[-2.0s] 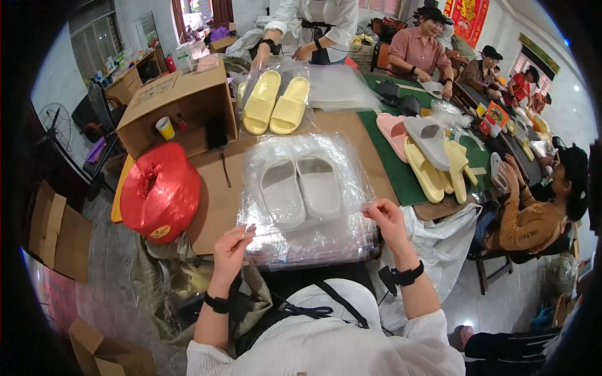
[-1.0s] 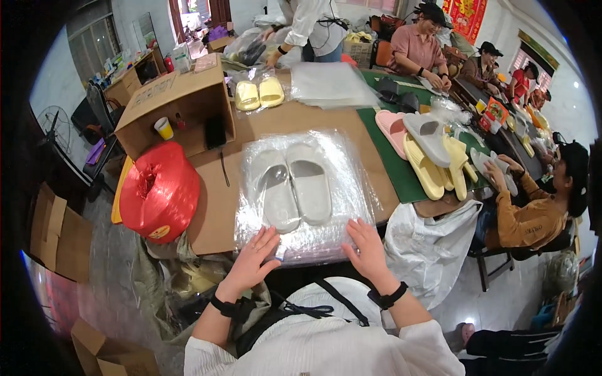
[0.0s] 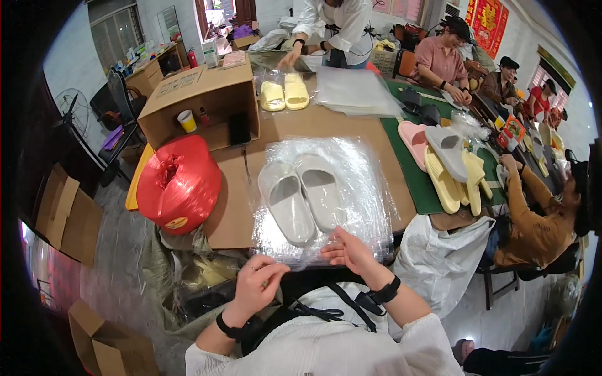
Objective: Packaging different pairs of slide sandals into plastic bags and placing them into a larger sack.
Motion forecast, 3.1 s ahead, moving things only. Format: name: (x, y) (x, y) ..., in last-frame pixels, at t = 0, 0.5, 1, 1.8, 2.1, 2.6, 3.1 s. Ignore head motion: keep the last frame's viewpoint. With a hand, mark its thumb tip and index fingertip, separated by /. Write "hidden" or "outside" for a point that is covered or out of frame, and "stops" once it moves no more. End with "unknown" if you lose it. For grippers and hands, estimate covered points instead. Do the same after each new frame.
pair of grey slide sandals: (302, 197) (312, 209) (314, 209) (329, 206) (319, 200) (185, 283) (234, 288)
clear plastic bag: (302, 205) (314, 215) (314, 220) (330, 208) (326, 209) (187, 284) (235, 288)
green woven sack: (193, 280) (193, 280) (193, 280) (193, 280) (193, 280) (213, 291) (210, 282)
left hand: (278, 272)/(286, 267) (283, 249)/(301, 253) (266, 234)/(254, 224) (296, 239)/(302, 230) (305, 257)/(304, 241) (169, 313)/(161, 295) (219, 285)/(216, 282)
right hand: (337, 226)/(325, 241) (332, 257)/(327, 268) (356, 224)/(364, 215) (356, 236)/(361, 210) (338, 246)/(355, 216) (286, 305)/(271, 293) (278, 306)/(266, 302)

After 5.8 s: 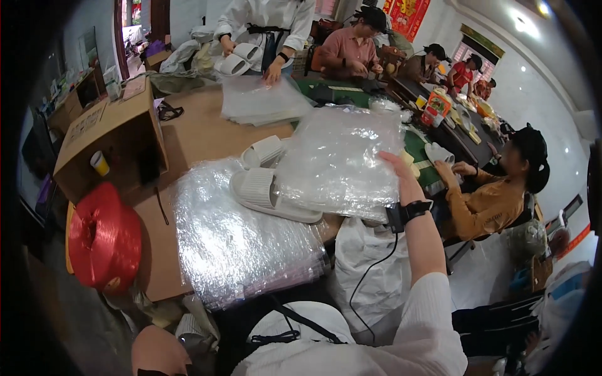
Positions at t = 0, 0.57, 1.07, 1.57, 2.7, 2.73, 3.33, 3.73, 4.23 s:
pair of grey slide sandals: (265, 183) (265, 183) (265, 183) (265, 183) hidden hidden (386, 176) (328, 179) (256, 224)
stack of clear plastic bags: (340, 162) (318, 110) (260, 199) (242, 189) (270, 197) (292, 193) (250, 219) (245, 223) (232, 232)
right hand: (389, 158)/(382, 157) (323, 121)/(313, 121) (240, 213)/(232, 214) (297, 257)/(290, 256) (392, 118)/(410, 103) (407, 122)/(424, 109) (401, 167)/(411, 156) (352, 172)/(362, 150) (277, 243)/(285, 209)

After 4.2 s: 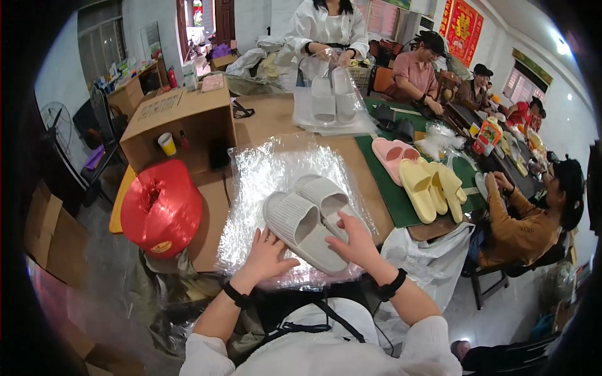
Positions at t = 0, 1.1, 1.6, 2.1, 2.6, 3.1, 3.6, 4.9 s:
pair of grey slide sandals: (310, 221) (370, 259) (338, 281) (336, 266) (312, 237) (302, 237) (301, 217) (305, 202)
clear plastic bag: hidden (287, 222) (290, 217) (299, 209) (299, 199) (296, 208) (294, 213) (303, 213)
left hand: (297, 264)/(289, 235) (305, 254)/(305, 249) (303, 234)/(304, 229) (308, 246)/(314, 238) (320, 254)/(329, 248) (313, 249)/(321, 246) (325, 238)/(323, 205) (248, 268)/(255, 240)
right hand: (326, 241)/(338, 213) (378, 261)/(374, 254) (351, 286)/(362, 282) (338, 264)/(349, 263) (320, 247)/(320, 239) (306, 235)/(309, 236) (310, 208)/(302, 212) (373, 245)/(368, 231)

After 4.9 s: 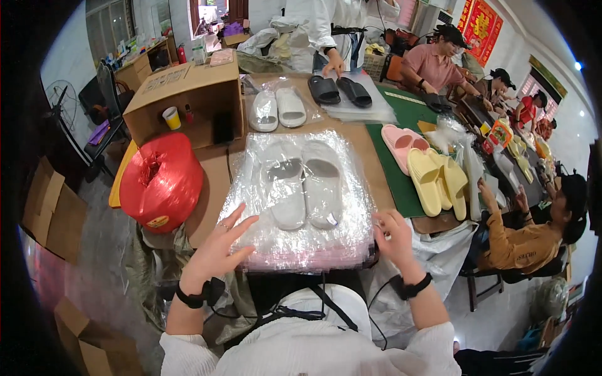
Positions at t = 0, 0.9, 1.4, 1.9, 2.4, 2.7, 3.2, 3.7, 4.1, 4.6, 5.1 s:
pair of grey slide sandals: (304, 183) (304, 183) (304, 183) (304, 183) (299, 185) (306, 185) (312, 178) (309, 176) (153, 238) (188, 299) (206, 283)
clear plastic bag: (304, 193) (305, 192) (303, 186) (305, 189) (300, 187) (307, 186) (313, 181) (316, 171) (157, 238) (189, 299) (205, 286)
green woven sack: (174, 277) (174, 277) (174, 277) (174, 277) (174, 277) (174, 277) (174, 277) (174, 277) (174, 277) (188, 295) (190, 291)
left hand: (244, 247)/(253, 219) (257, 227)/(258, 232) (257, 221)/(252, 213) (283, 239)/(277, 208) (291, 213)/(266, 197) (290, 212)/(270, 194) (287, 209)/(284, 203) (288, 218)/(292, 201) (147, 295)/(137, 269) (174, 302)/(174, 290) (182, 261)/(177, 262)
right hand: (373, 232)/(370, 216) (363, 211)/(358, 219) (300, 243)/(291, 219) (335, 223)/(340, 200) (330, 208)/(345, 193) (340, 209)/(349, 195) (351, 202)/(347, 188) (338, 220)/(350, 201) (280, 287)/(269, 262) (258, 295)/(248, 290) (256, 299)/(246, 293)

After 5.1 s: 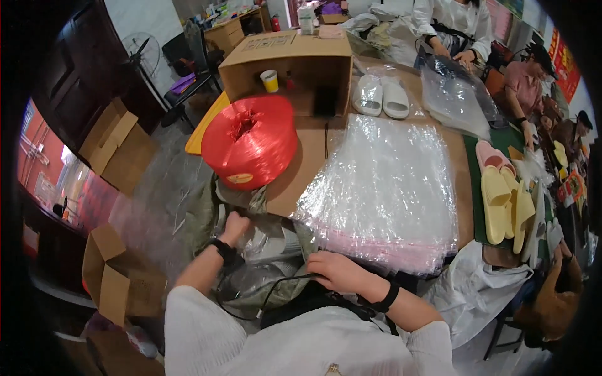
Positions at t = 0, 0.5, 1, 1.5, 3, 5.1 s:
pair of grey slide sandals: (266, 246) (268, 249) (260, 243) (252, 238) stops
clear plastic bag: (264, 249) (268, 249) (254, 239) stops
pair of grey slide sandals: (536, 235) (536, 235) (541, 222) (556, 201) (371, 186) (433, 284)
left hand: (250, 219)/(244, 219) (263, 251)/(248, 237) (375, 256)/(387, 225) (378, 245)/(390, 222) (375, 246)/(385, 229) (383, 237)/(384, 229)
right hand: (317, 279)/(310, 270) (336, 282)/(329, 256) (530, 235)/(541, 238) (550, 227)/(556, 227) (362, 236)/(374, 215) (444, 295)/(448, 288)

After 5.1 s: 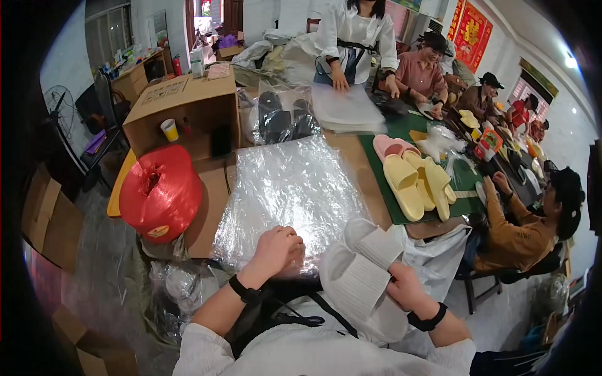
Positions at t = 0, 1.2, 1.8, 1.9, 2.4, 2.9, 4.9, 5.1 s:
pair of grey slide sandals: (364, 275) (332, 251) (331, 229) (324, 229) (300, 182) (298, 191) (308, 199) (308, 199)
clear plastic bag: (292, 202) (297, 195) (299, 192) (301, 199) (300, 194) (296, 200) (300, 208) (304, 202)
left hand: (301, 250)/(299, 243) (311, 235)/(313, 229) (320, 233)/(323, 226) (330, 238)/(334, 231) (325, 237)/(328, 234) (273, 239)/(275, 217) (285, 260)/(290, 235) (285, 259)/(290, 236)
right hand: (381, 281)/(382, 274) (337, 253)/(343, 251) (343, 228)/(350, 229) (336, 231)/(341, 228) (307, 186)/(314, 189) (294, 224)/(299, 212) (336, 234)/(344, 214) (294, 259)/(294, 232)

